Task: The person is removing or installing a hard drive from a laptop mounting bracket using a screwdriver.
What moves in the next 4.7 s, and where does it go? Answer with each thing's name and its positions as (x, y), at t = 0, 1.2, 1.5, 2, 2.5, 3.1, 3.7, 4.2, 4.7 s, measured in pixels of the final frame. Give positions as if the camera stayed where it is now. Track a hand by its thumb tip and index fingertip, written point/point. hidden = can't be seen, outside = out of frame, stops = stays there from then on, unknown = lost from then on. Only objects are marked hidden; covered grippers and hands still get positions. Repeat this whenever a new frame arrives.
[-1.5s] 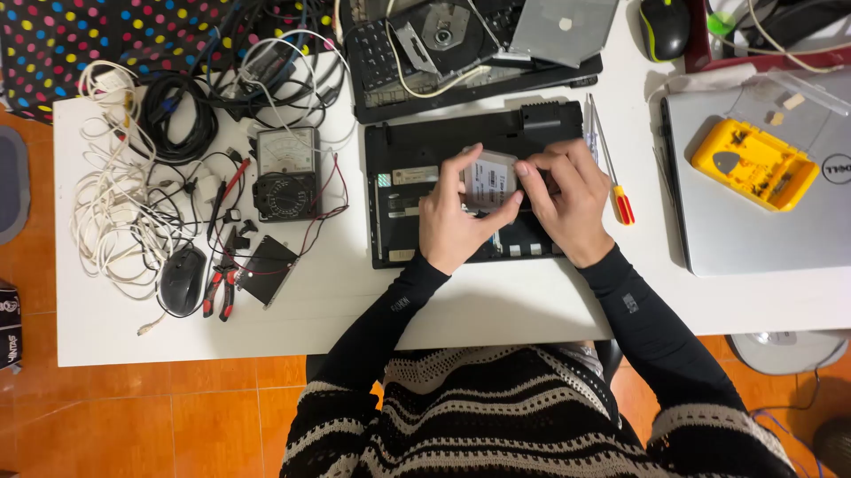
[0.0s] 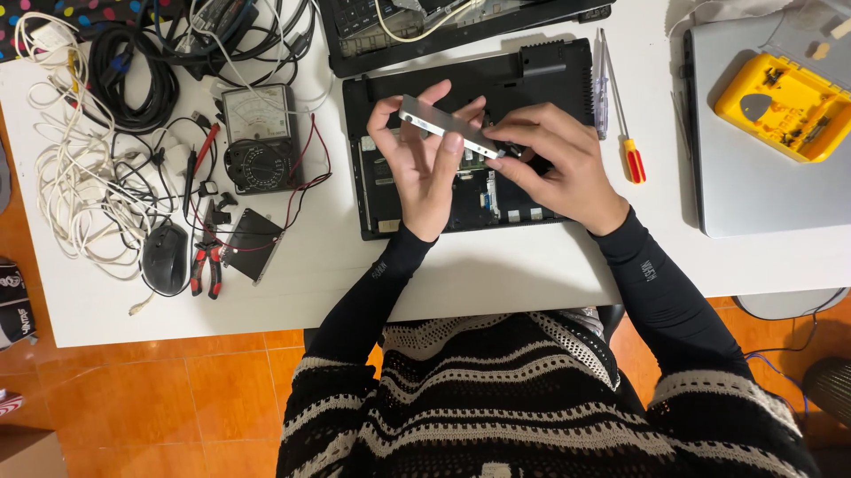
silver 2.5-inch drive with label and short cable: (449, 127) (456, 131) (467, 121) (470, 125) (461, 131) (481, 140) (482, 133) (486, 132) (474, 121)
left hand: (456, 136)/(406, 95) (462, 141)/(405, 91) (461, 137)/(423, 88) (458, 135)/(431, 108) (480, 138)/(432, 99) (517, 153)/(458, 102) (519, 149)/(459, 91) (522, 148)/(457, 89) (510, 136)/(445, 83)
right hand: (489, 163)/(492, 132) (496, 157)/(501, 139) (505, 142)/(511, 127) (510, 138)/(518, 123) (504, 158)/(506, 125) (510, 124)/(516, 116) (516, 121)/(511, 104) (521, 116)/(521, 109) (654, 78)/(655, 72)

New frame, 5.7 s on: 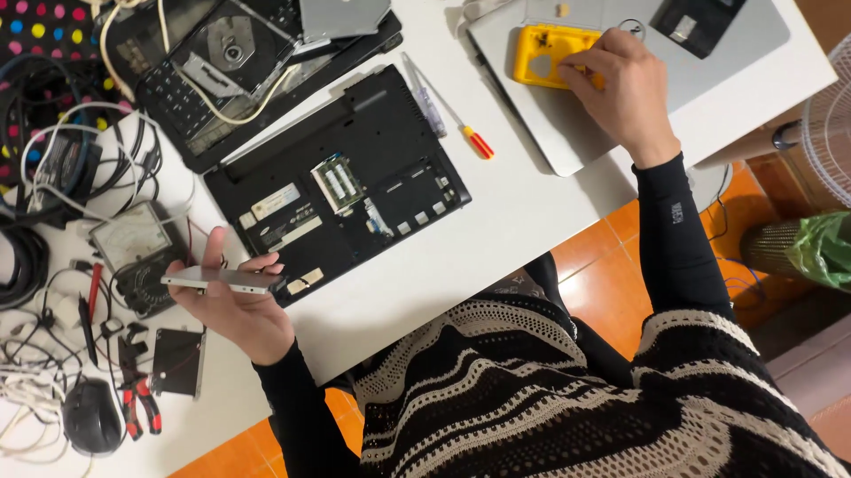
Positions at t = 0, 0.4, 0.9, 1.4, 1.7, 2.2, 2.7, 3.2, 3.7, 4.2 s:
silver 2.5-inch drive with label and short cable: (222, 279) (213, 301) (243, 336) outside outside outside (287, 154) (356, 165) (334, 150) (335, 145)
metal drive mounting bracket: (177, 361) (177, 361) (177, 361) (177, 361) (166, 389) (219, 276) (407, 115) (421, 116) (382, 158) (374, 161)
left hand: (214, 277)/(179, 262) (199, 309)/(164, 287) (266, 330)/(220, 317) outside outside outside (266, 175)/(232, 148) (320, 188)/(315, 150) (325, 186)/(336, 152) (323, 182)/(334, 150)
right hand: (573, 72)/(574, 66) (477, 126)/(479, 120) (464, 126)/(451, 116) (209, 398)/(175, 410) (177, 403)/(169, 408) (194, 288)/(185, 299) (417, 118)/(398, 85) (429, 110)/(402, 96) (393, 156)/(385, 124) (378, 156)/(373, 127)

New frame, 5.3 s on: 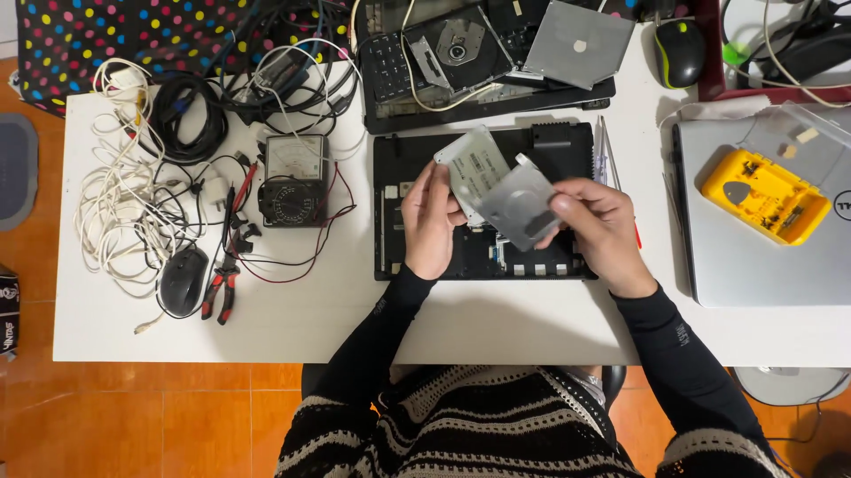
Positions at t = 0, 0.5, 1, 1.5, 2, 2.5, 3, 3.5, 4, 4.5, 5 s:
silver 2.5-inch drive with label and short cable: (475, 166) (505, 260) (510, 273) (518, 268) (506, 220) (514, 259) (504, 260) (504, 263) (503, 259) (498, 249) (517, 223)
metal drive mounting bracket: (520, 203) (549, 235) (544, 239) (548, 235) (572, 216) (551, 224) (538, 230) (537, 228) (532, 230) (523, 233) (535, 217)
left hand: (438, 172)/(456, 151) (502, 217)/(513, 205) (509, 223)/(526, 220) (512, 232)/(526, 214) (484, 210)/(527, 208) (490, 211)/(560, 227) (483, 203)/(548, 223) (513, 236)/(544, 237) (502, 214)/(533, 247) (531, 258)/(532, 257) (518, 235)/(510, 214)
right hand: (559, 200)/(544, 198) (559, 200)/(574, 153) (536, 209)/(550, 163) (544, 197)/(553, 166) (594, 168)/(592, 146) (573, 179)/(571, 162) (554, 186)/(553, 169) (549, 183)/(543, 170) (544, 185)/(541, 171) (547, 197)/(546, 186) (536, 225)/(550, 205)

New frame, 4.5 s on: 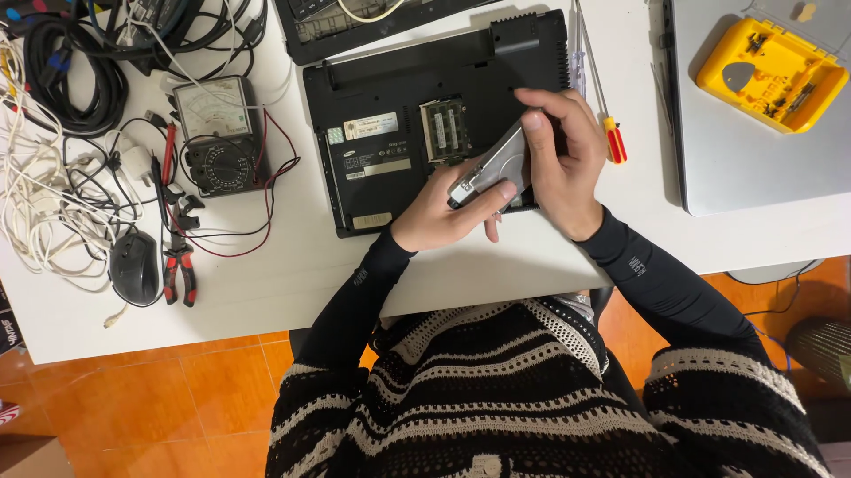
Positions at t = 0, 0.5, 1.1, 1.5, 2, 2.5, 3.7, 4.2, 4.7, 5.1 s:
silver 2.5-inch drive with label and short cable: (472, 185) (491, 152) (492, 158) (451, 143) (470, 111) (484, 135) (449, 136) (442, 126) (452, 165) (467, 174)
metal drive mounting bracket: (497, 165) (512, 144) (513, 154) (509, 149) (488, 150) (490, 151) (451, 140) (446, 142) (455, 167) (468, 176)
left hand: (509, 193)/(512, 190) (493, 167)/(482, 142) (493, 179)/(488, 145) (468, 169)/(471, 112) (453, 147)/(436, 94) (464, 153)/(463, 125) (435, 152)/(454, 88) (392, 132)/(457, 110) (453, 165)/(422, 79) (478, 171)/(456, 99)
right hand: (527, 115)/(525, 101) (514, 152)/(530, 126) (513, 159)/(525, 136) (523, 126)/(531, 116) (499, 140)/(500, 112) (503, 145)/(509, 137) (455, 196)/(461, 151) (447, 200)/(441, 154) (459, 218)/(475, 117) (466, 224)/(472, 107)

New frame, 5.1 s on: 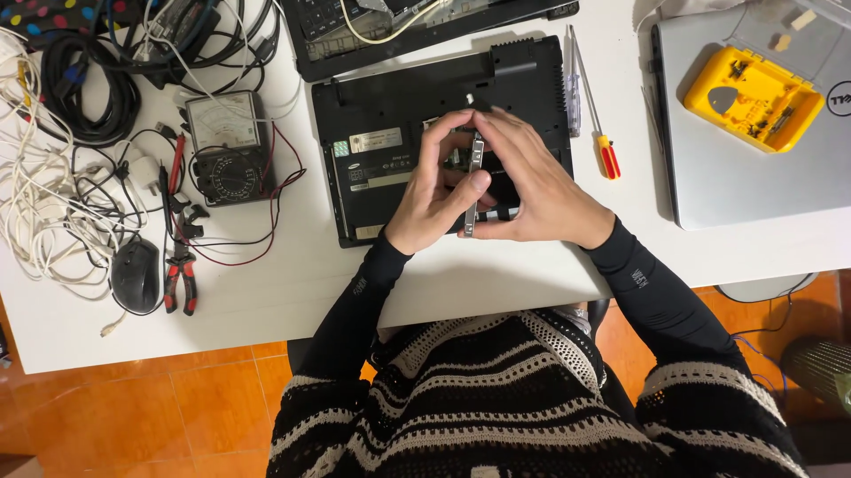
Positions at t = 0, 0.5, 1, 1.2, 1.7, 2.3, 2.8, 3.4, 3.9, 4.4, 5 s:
silver 2.5-inch drive with label and short cable: (473, 183) (473, 190) (471, 192) (471, 193) (469, 187) (472, 187) (472, 186) (475, 187) (468, 174) (490, 180) (497, 186)
metal drive mounting bracket: (475, 185) (474, 191) (472, 193) (472, 194) (470, 188) (473, 189) (473, 187) (477, 188) (470, 176) (490, 181) (497, 188)
left hand: (485, 180)/(464, 111) (488, 193)/(464, 119) (488, 191)/(470, 121) (486, 190)/(471, 122) (484, 184)/(470, 126) (488, 189)/(475, 135) (490, 197)/(471, 129) (493, 196)/(474, 126) (489, 179)/(468, 115) (505, 187)/(489, 120) (515, 200)/(503, 125)
right hand: (473, 233)/(479, 118) (474, 232)/(475, 127) (473, 232)/(475, 133) (472, 232)/(476, 133) (470, 236)/(490, 120) (474, 237)/(493, 122) (473, 237)/(493, 121) (471, 235)/(495, 121) (472, 238)/(520, 102) (479, 240)/(532, 125) (485, 243)/(531, 124)

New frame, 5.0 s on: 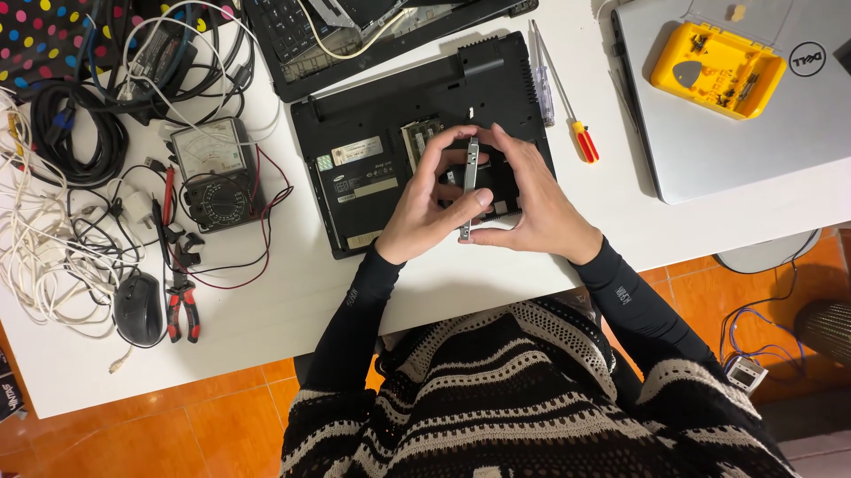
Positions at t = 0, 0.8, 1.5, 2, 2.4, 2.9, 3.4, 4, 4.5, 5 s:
silver 2.5-inch drive with label and short cable: (469, 187) (468, 186) (472, 187) (468, 189) (476, 181) (472, 183) (457, 178) (448, 163) (445, 165) (439, 162)
metal drive mounting bracket: (469, 189) (468, 188) (472, 188) (469, 190) (477, 183) (473, 184) (464, 179) (452, 163) (446, 166) (441, 165)
left hand: (487, 199)/(468, 128) (485, 196)/(462, 120) (487, 197)/(461, 120) (485, 200)/(452, 122) (490, 189)/(458, 116) (486, 190)/(447, 115) (482, 184)/(433, 116) (480, 179)/(417, 116) (482, 179)/(408, 117) (477, 173)/(404, 122)
right hand: (467, 244)/(494, 124) (468, 243)/(496, 125) (469, 242)/(497, 126) (471, 250)/(518, 131) (642, 131)/(644, 118) (602, 125)/(610, 123) (489, 144)/(491, 132) (476, 151)/(473, 143) stops

